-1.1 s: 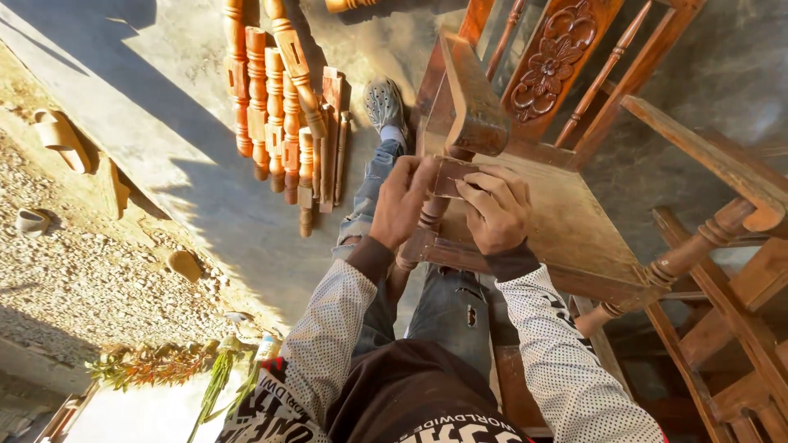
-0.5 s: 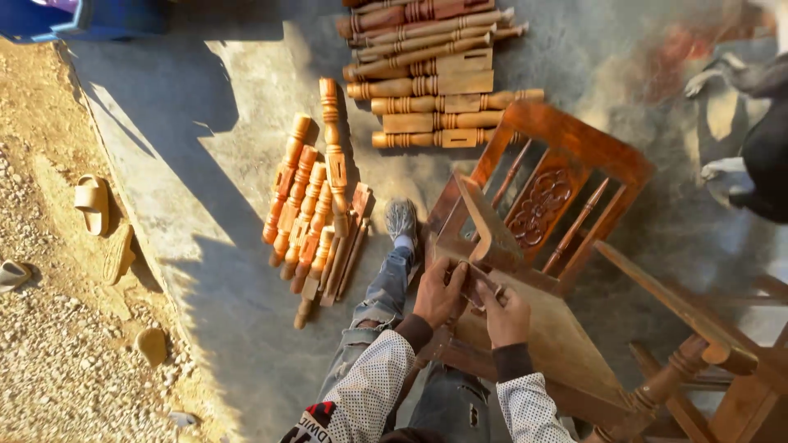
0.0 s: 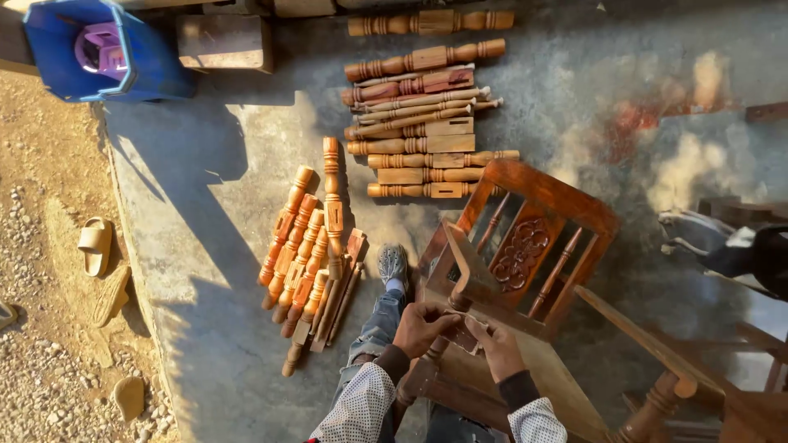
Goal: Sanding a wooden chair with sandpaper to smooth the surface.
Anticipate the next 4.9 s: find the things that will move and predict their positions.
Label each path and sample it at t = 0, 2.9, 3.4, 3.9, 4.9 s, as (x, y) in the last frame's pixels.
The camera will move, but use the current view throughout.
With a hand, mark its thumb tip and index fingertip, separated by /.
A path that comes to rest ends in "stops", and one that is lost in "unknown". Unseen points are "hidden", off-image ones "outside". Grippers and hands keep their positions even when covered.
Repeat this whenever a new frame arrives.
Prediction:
wooden armchair with carved floral back: (507, 338) (536, 313) (537, 289) (535, 327) (498, 332)
left hand: (454, 317)/(456, 320) (487, 313)/(469, 304) (506, 334)/(504, 327) (481, 326)/(475, 327) (455, 324)/(463, 323)

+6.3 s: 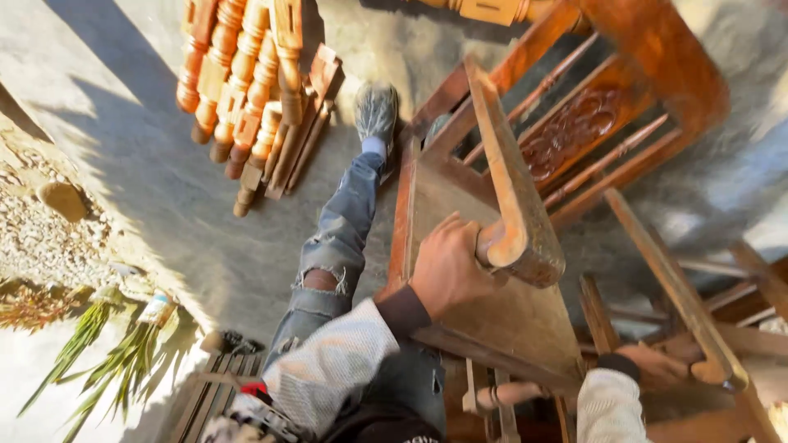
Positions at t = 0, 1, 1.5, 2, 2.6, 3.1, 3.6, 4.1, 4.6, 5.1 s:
folded reddish-brown sandpaper: hidden (481, 283) (467, 251) (463, 251) (462, 246) (453, 243) (461, 238) (452, 233) (466, 260) (476, 243)
left hand: (497, 271)/(476, 242) (470, 277)/(464, 272) (468, 209)/(449, 223) (467, 206)/(449, 214) (463, 196)/(448, 211) (457, 194)/(443, 209) (453, 198)/(445, 210) (453, 190)/(442, 201) (462, 243)/(454, 257) (494, 239)/(471, 260)
right hand: (669, 353)/(680, 362) (505, 279)/(490, 286) (484, 242)/(468, 283) (478, 238)/(469, 276) (480, 239)/(465, 277) (468, 237)/(460, 279) (480, 236)/(476, 274) (474, 221)/(465, 254) (499, 242)/(475, 256) (490, 225)/(479, 228)

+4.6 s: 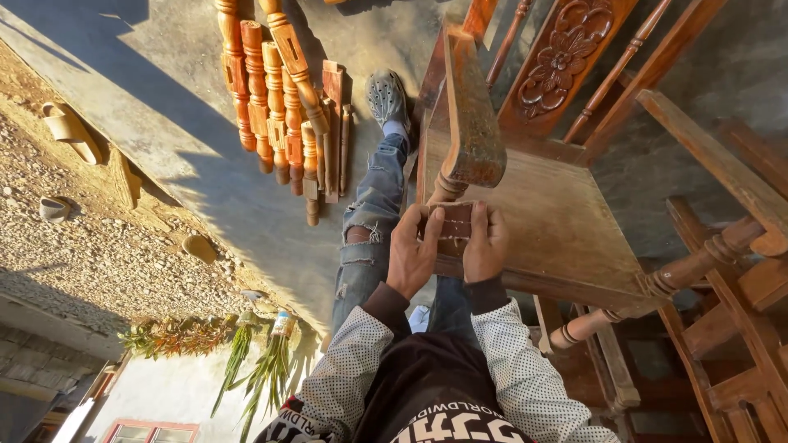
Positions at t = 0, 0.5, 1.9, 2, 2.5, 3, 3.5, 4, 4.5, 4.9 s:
folded reddish-brown sandpaper: (453, 223) (464, 207) (452, 206) (450, 210) (446, 201) (452, 195) (466, 192) (480, 190) (465, 230) (458, 244)
left hand: (435, 208)/(438, 223) (455, 195)/(446, 220) (441, 196)/(432, 218) (433, 197)/(423, 219) (436, 195)/(431, 216) (452, 189)/(426, 163) (464, 194)/(437, 161) (398, 189)/(383, 166) (417, 220)/(426, 234) (440, 236)/(443, 240)
right hand: (482, 199)/(467, 218) (486, 188)/(477, 194) (486, 186)/(479, 189) (487, 189)/(480, 193) (483, 183)/(473, 186) (480, 173)/(473, 177) (480, 172)/(478, 171) (477, 178)/(481, 168) (457, 231)/(468, 226) (465, 240)/(454, 236)

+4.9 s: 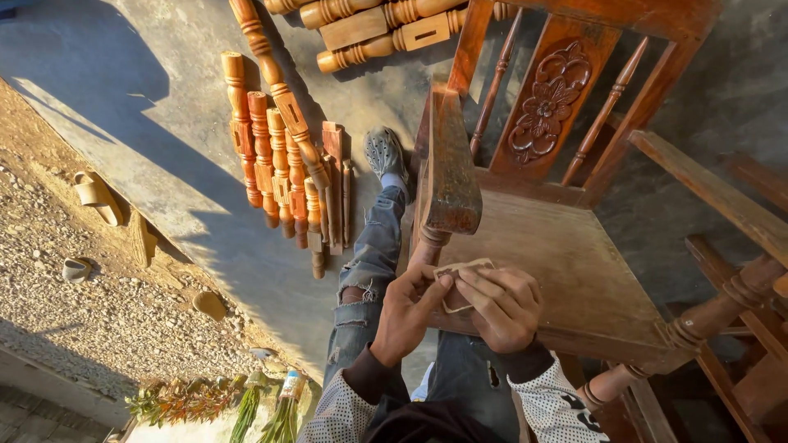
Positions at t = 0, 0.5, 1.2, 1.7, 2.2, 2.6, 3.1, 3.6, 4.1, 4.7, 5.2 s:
folded reddish-brown sandpaper: (462, 285) (462, 275) (461, 296) (447, 263) (447, 257) (453, 249) (439, 251) (444, 252) (437, 237) (448, 239) (455, 239)
left hand: (443, 278)/(448, 282) (436, 285)/(439, 253) (430, 287)/(448, 282) (421, 249)/(427, 249) (421, 245)/(420, 246) (423, 236)/(412, 235) (418, 259)/(407, 230) (415, 235)/(407, 236) (413, 235)/(397, 243) (417, 232)/(412, 233) (425, 240)/(417, 240)
right hand: (468, 281)/(456, 278) (473, 263)/(466, 259) (473, 288)/(465, 272) (461, 254)/(455, 236) (459, 245)/(459, 235) (463, 244)/(467, 238) (448, 247)/(456, 237) (453, 243)/(461, 237) (454, 234)/(463, 237) (466, 238)/(466, 234) (464, 223)/(466, 228)

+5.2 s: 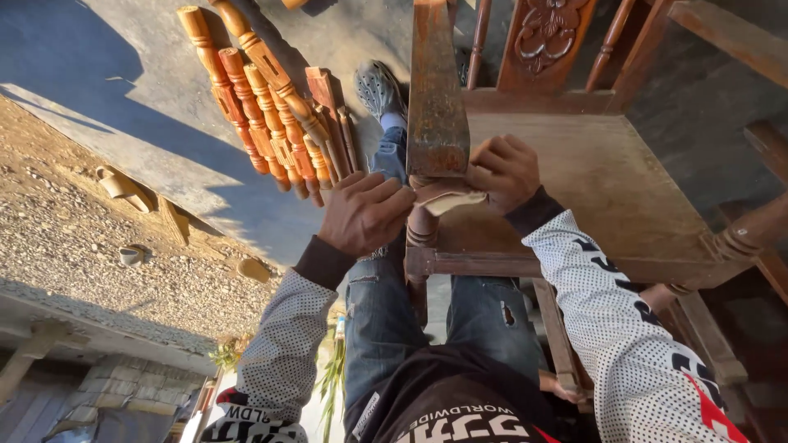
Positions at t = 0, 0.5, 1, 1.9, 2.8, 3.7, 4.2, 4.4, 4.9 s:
folded reddish-brown sandpaper: (448, 194) (457, 193) (453, 207) (475, 202) (460, 209) (415, 195) (498, 193) (538, 216) outside
wooden armchair with carved floral back: (542, 138) (542, 138) (542, 138) (542, 138) (542, 138) (542, 138) (542, 138) (531, 165) (523, 120)
left hand: (413, 201)/(405, 203) (424, 206)/(414, 210) (416, 210)/(408, 208) (437, 218)/(439, 216) (406, 201)/(411, 201) (390, 182)/(407, 165) (497, 262)/(487, 255) (442, 260)/(435, 269) (409, 200)/(412, 196)
right hand: (457, 175)/(463, 180) (453, 167)/(458, 160) (474, 185)/(466, 180) (462, 168)/(469, 171) (465, 193)/(475, 192) (448, 202)/(455, 198) (521, 215)/(516, 213) (527, 225)/(521, 220) (507, 24)/outside

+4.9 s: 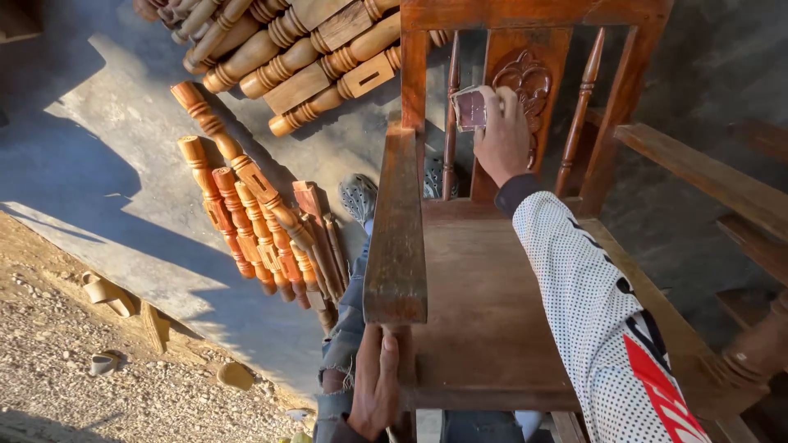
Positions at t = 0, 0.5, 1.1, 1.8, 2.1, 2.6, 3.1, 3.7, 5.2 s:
folded reddish-brown sandpaper: (472, 108) (484, 210) (435, 357) (417, 342) (409, 336) (421, 327) (455, 324) (465, 333) (479, 353)
wooden armchair with carved floral back: (507, 240) (498, 246) (532, 302) (538, 315) (524, 309) (511, 305) (510, 309) (511, 315) (519, 300)
left hand: (398, 324)/(402, 315) (377, 329)/(390, 299) (383, 264)/(401, 235) (419, 241)/(418, 260) (418, 237)/(412, 258) (416, 237)/(412, 258) (418, 238)/(414, 262) (422, 236)/(419, 257) (474, 373)/(458, 351)
right hand: (480, 136)/(481, 95) (481, 207)/(476, 194) (432, 355)/(423, 326) (426, 345)/(417, 320) (421, 339)/(414, 314) (426, 340)/(425, 314) (461, 330)/(457, 314) (464, 339)/(467, 321) (496, 361)/(496, 350)

